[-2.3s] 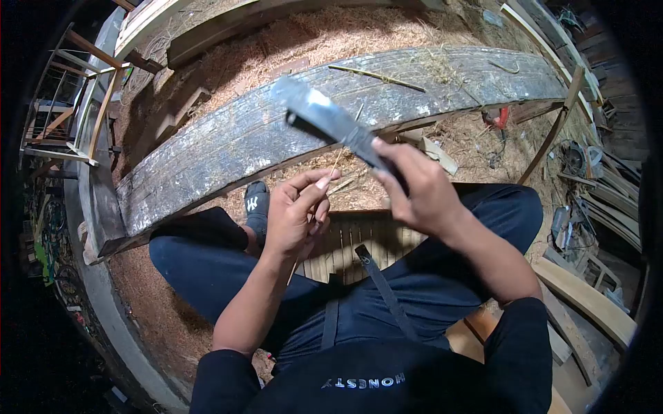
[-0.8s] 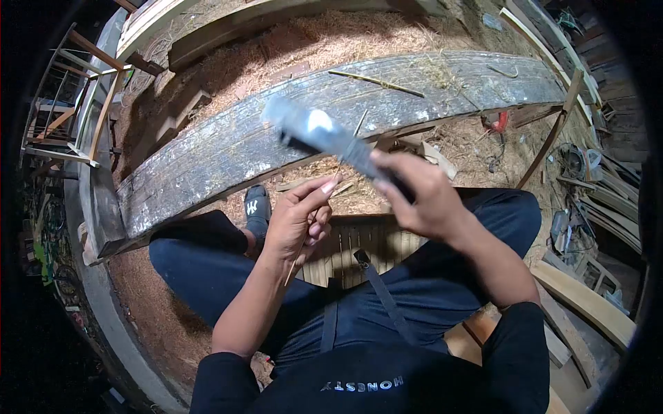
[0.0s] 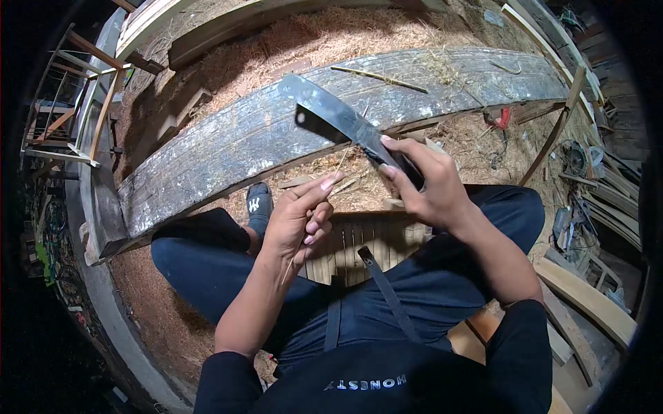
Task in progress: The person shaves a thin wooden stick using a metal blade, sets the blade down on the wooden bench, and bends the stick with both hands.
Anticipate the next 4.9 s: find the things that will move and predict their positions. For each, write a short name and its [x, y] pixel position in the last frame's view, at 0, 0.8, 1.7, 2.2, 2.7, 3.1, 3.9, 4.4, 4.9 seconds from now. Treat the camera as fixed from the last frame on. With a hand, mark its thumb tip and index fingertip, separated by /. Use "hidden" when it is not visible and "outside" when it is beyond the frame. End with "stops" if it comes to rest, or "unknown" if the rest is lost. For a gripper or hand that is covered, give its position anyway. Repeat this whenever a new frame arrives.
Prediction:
metal blade with dark handle: [357, 129] [351, 136] [363, 129] [334, 177] [365, 131] [337, 172] [359, 138] [358, 139] [347, 152]
right hand: [390, 168]/[388, 142] [386, 178]/[383, 150] [393, 171]/[394, 146] [374, 212]/[366, 184] [392, 179]/[392, 152] [378, 210]/[371, 181] [393, 183]/[390, 155] [395, 182]/[393, 152] [392, 191]/[386, 163]

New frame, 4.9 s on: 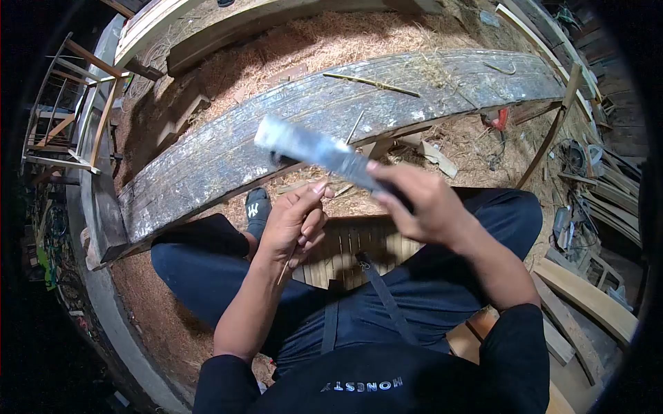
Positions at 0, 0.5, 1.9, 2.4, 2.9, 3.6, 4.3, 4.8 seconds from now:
metal blade with dark handle: [340, 158] [334, 177] [382, 75] [353, 90] stops
thin wooden stick: [324, 188] [323, 192] [312, 189] [292, 183] [283, 189] [266, 126] [258, 133] [255, 137]
left hand: [316, 185]/[327, 198] [316, 183]/[326, 197] [311, 188]/[328, 184] [292, 190]/[300, 179] [287, 189]/[282, 197] [179, 163]/[190, 152] [181, 167]/[178, 153] [183, 165]/[183, 154]
right hand: [384, 196]/[378, 168] [381, 208]/[373, 187] [418, 104]/[418, 75] [370, 104]/[366, 81] [347, 130]/[345, 114] [382, 95]/[379, 85] [372, 103]/[368, 101] [372, 100]/[369, 112]

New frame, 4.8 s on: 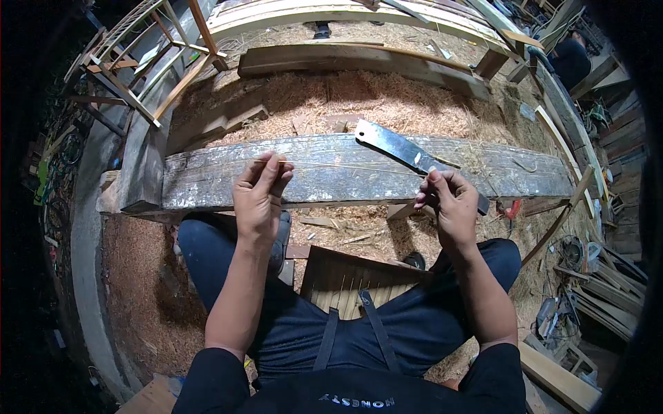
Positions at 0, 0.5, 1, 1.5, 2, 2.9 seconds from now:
thin wooden stick: [342, 168] [316, 178] [306, 175] [305, 177] [307, 177] [325, 164]
left hand: [268, 163]/[270, 154] [321, 180]/[318, 169] [334, 186]/[320, 168] [320, 178]/[319, 171] [317, 178]/[315, 171] [263, 162]/[271, 162]
right hand: [433, 172]/[426, 180] [396, 196]/[392, 202] [389, 204]/[386, 209] [395, 197]/[385, 205] [391, 200]/[384, 205] [421, 176]/[417, 179]

